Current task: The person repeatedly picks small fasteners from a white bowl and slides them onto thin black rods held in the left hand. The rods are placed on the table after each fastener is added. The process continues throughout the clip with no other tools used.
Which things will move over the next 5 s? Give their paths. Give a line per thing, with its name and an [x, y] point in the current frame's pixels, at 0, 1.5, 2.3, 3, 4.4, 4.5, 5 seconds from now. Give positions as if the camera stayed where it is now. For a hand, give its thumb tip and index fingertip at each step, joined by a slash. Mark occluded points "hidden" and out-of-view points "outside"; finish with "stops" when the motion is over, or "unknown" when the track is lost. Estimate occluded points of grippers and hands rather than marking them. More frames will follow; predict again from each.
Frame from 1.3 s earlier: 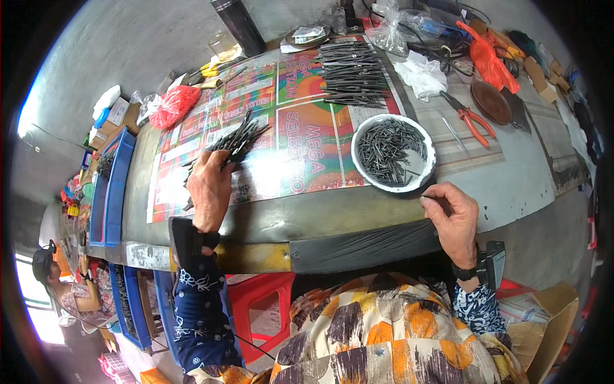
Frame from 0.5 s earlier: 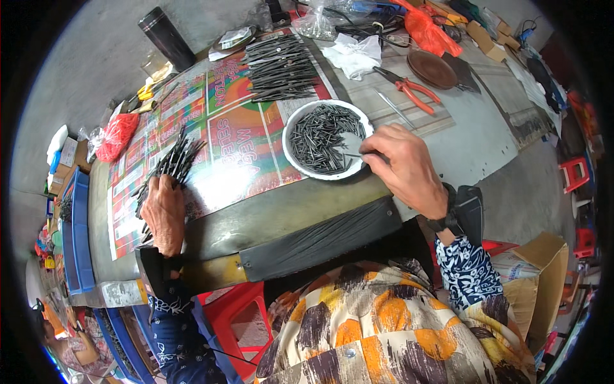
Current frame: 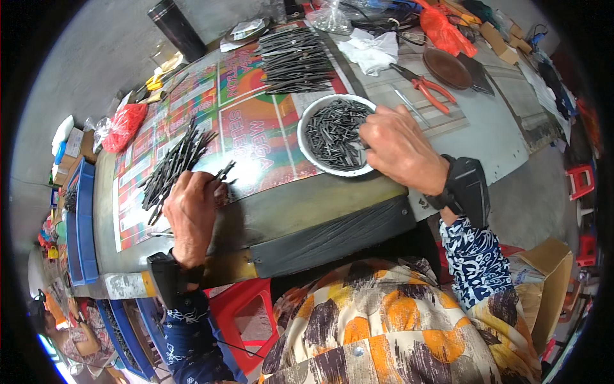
bunch of thin black rods: [217, 179] [346, 233] [341, 229] [277, 227] [208, 196] [207, 197] [199, 195]
small dark fastener: hidden hidden hidden hidden hidden [372, 143] [373, 160]
left hand: [212, 182]/[209, 182] [342, 243]/[338, 227] [337, 242]/[334, 229] [277, 238]/[272, 225] [211, 201]/[204, 188] [206, 201]/[203, 189] [197, 200]/[193, 190]
right hand: [374, 150]/[366, 139] [369, 200]/[360, 196] [356, 206]/[349, 202] [382, 156]/[381, 150] [383, 146]/[383, 140] [381, 143]/[382, 138] [381, 168]/[381, 161]

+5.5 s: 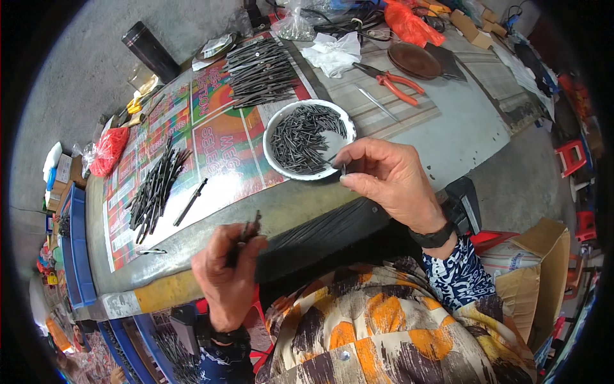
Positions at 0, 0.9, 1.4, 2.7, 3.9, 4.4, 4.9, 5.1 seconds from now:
bunch of thin black rods: [247, 235] [298, 248] [297, 247] [177, 225] [258, 241] [284, 259] [283, 263] [287, 264]
thin black rod: [191, 202] [191, 202] [191, 202] [191, 199] [282, 223] [311, 240] stops
small dark fastener: [342, 169] [319, 204] [312, 220] hidden hidden hidden hidden hidden
small dark fastener: hidden hidden hidden hidden [332, 185] [320, 203] [317, 206] [313, 212]
left hand: [258, 237]/[249, 232] [308, 254]/[306, 243] [305, 249]/[304, 241] [184, 221]/[185, 220] [274, 236]/[276, 227] [297, 251]/[299, 242] [299, 254]/[298, 245] [299, 256]/[297, 248]
right hand: [345, 180]/[336, 161] [322, 210]/[315, 205] [314, 223]/[312, 215] [347, 154]/[333, 142] [335, 190]/[325, 173] [322, 205]/[315, 202] [316, 210]/[312, 211] [316, 217]/[311, 213]

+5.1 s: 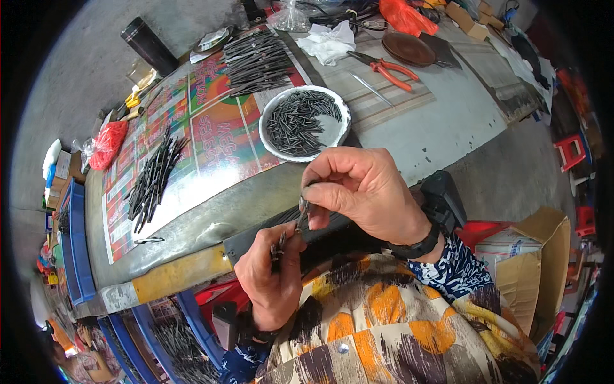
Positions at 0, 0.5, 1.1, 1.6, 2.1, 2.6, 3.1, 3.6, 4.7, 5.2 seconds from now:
bunch of thin black rods: [281, 244] [288, 241] [301, 235] [258, 237] [183, 264] [151, 250] [157, 243] [251, 233] [283, 252] [286, 249]
thin black rod: [149, 240] [149, 240] [149, 240] [149, 240] [149, 240] [137, 244] [162, 225] [281, 205] [309, 219] [307, 215]
small dark fastener: [306, 189] [305, 195] [317, 197] hidden hidden hidden hidden hidden hidden hidden
small dark fastener: hidden hidden hidden hidden hidden hidden [330, 136] [328, 170] [317, 184] [313, 193]
left hand: [294, 238]/[292, 229] [295, 232]/[293, 223] [297, 244]/[299, 225] [272, 232]/[269, 219] [195, 252]/[199, 248] [147, 259]/[145, 242] [161, 241]/[156, 231] [278, 221]/[274, 219] [304, 239]/[292, 236] [301, 235]/[290, 232]
right hand: [309, 194]/[305, 191] [309, 194]/[305, 193] [323, 195]/[323, 192] [341, 160]/[342, 151] [332, 141]/[333, 136] [345, 132]/[345, 126] [334, 139]/[335, 132] [332, 176]/[325, 163] [319, 186]/[315, 186] [316, 189]/[315, 187]

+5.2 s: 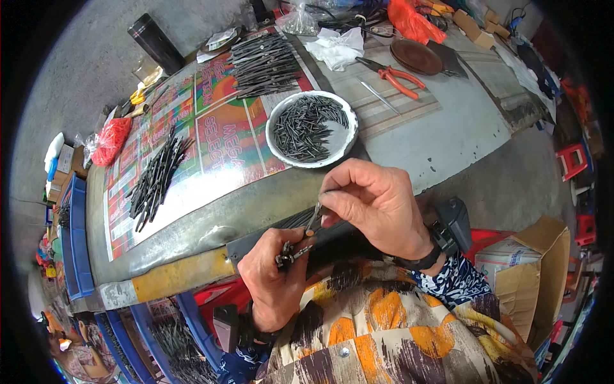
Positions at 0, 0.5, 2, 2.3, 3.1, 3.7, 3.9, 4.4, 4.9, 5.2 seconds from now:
bunch of thin black rods: [290, 254] [300, 245] [148, 202] [156, 200] [187, 211] [267, 252] [271, 253] [283, 256] [295, 256] [251, 237]
small dark fastener: hidden hidden hidden [331, 145] [339, 151] [312, 187] [310, 192] [304, 206] [313, 213] hidden
left hand: [305, 241]/[294, 238] [297, 246]/[296, 227] [149, 206]/[142, 199] [154, 205]/[146, 201] [200, 199]/[199, 192] [301, 239]/[290, 233] [303, 240]/[292, 235] [302, 241]/[293, 232] [305, 240]/[300, 230] [270, 229]/[276, 224]
right hand: [323, 197]/[321, 194] [327, 203]/[326, 196] [345, 145]/[350, 140] [339, 148]/[342, 139] [341, 158]/[334, 144] [314, 191]/[308, 187] [313, 197]/[307, 192] [307, 208]/[306, 201] [319, 215]/[324, 207] [338, 168]/[341, 161]

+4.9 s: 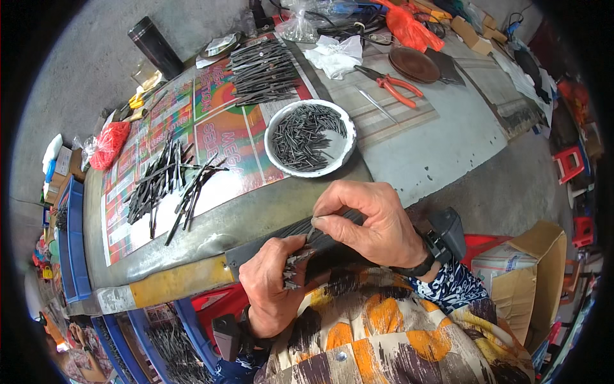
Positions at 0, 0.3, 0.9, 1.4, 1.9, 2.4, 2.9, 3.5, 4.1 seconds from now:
bunch of thin black rods: [295, 265] [251, 247] [161, 239] [183, 197] [176, 197] [242, 252] [278, 271] [289, 271] [298, 264]
small dark fastener: hidden hidden hidden [327, 150] [336, 160] [327, 193] [322, 200] [317, 206] [313, 213]
left hand: [304, 250]/[299, 240] [269, 239]/[275, 233] [181, 233]/[185, 232] [185, 205]/[179, 185] [179, 198]/[174, 188] [279, 236]/[274, 234] [306, 253]/[292, 250] [300, 251]/[290, 247] [302, 248]/[297, 241]
right hand: [319, 225]/[323, 218] [337, 178]/[340, 171] [338, 153]/[327, 141] [335, 152]/[339, 144] [340, 164]/[332, 149] [330, 195]/[325, 188] [325, 203]/[318, 200] [320, 206]/[316, 204] [320, 210]/[319, 209]

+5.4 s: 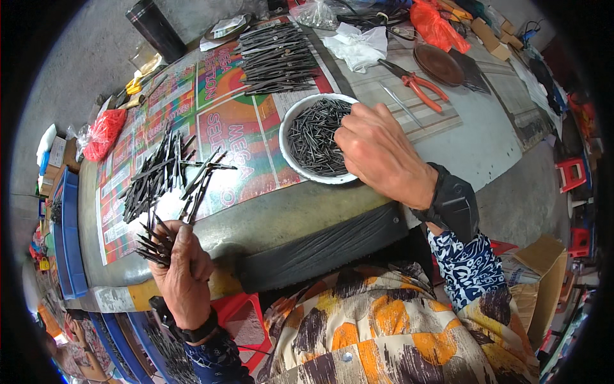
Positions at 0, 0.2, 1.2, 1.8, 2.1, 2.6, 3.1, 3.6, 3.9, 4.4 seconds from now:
bunch of thin black rods: [158, 243] [156, 246] [168, 239] [297, 292] [300, 290] [303, 280] [320, 252] [260, 92] [281, 63] [282, 53]
small dark fastener: hidden hidden [368, 179] [343, 224] [341, 227] [339, 229] [347, 215] hidden hidden hidden
left hand: [181, 230]/[181, 228] [178, 230]/[180, 233] [183, 226]/[180, 224] [315, 266]/[311, 259] [314, 265]/[314, 257] [302, 268]/[308, 248] [317, 245]/[319, 225] [275, 97]/[258, 87] [304, 78]/[274, 60] [299, 75]/[284, 56]
right hand: [353, 152]/[348, 146] [355, 150]/[346, 143] [373, 182]/[368, 170] [347, 230]/[338, 224] [345, 228]/[339, 226] [343, 231]/[339, 223] [352, 219]/[356, 203] [380, 186]/[381, 179] [378, 192]/[379, 183] [378, 195]/[378, 184]

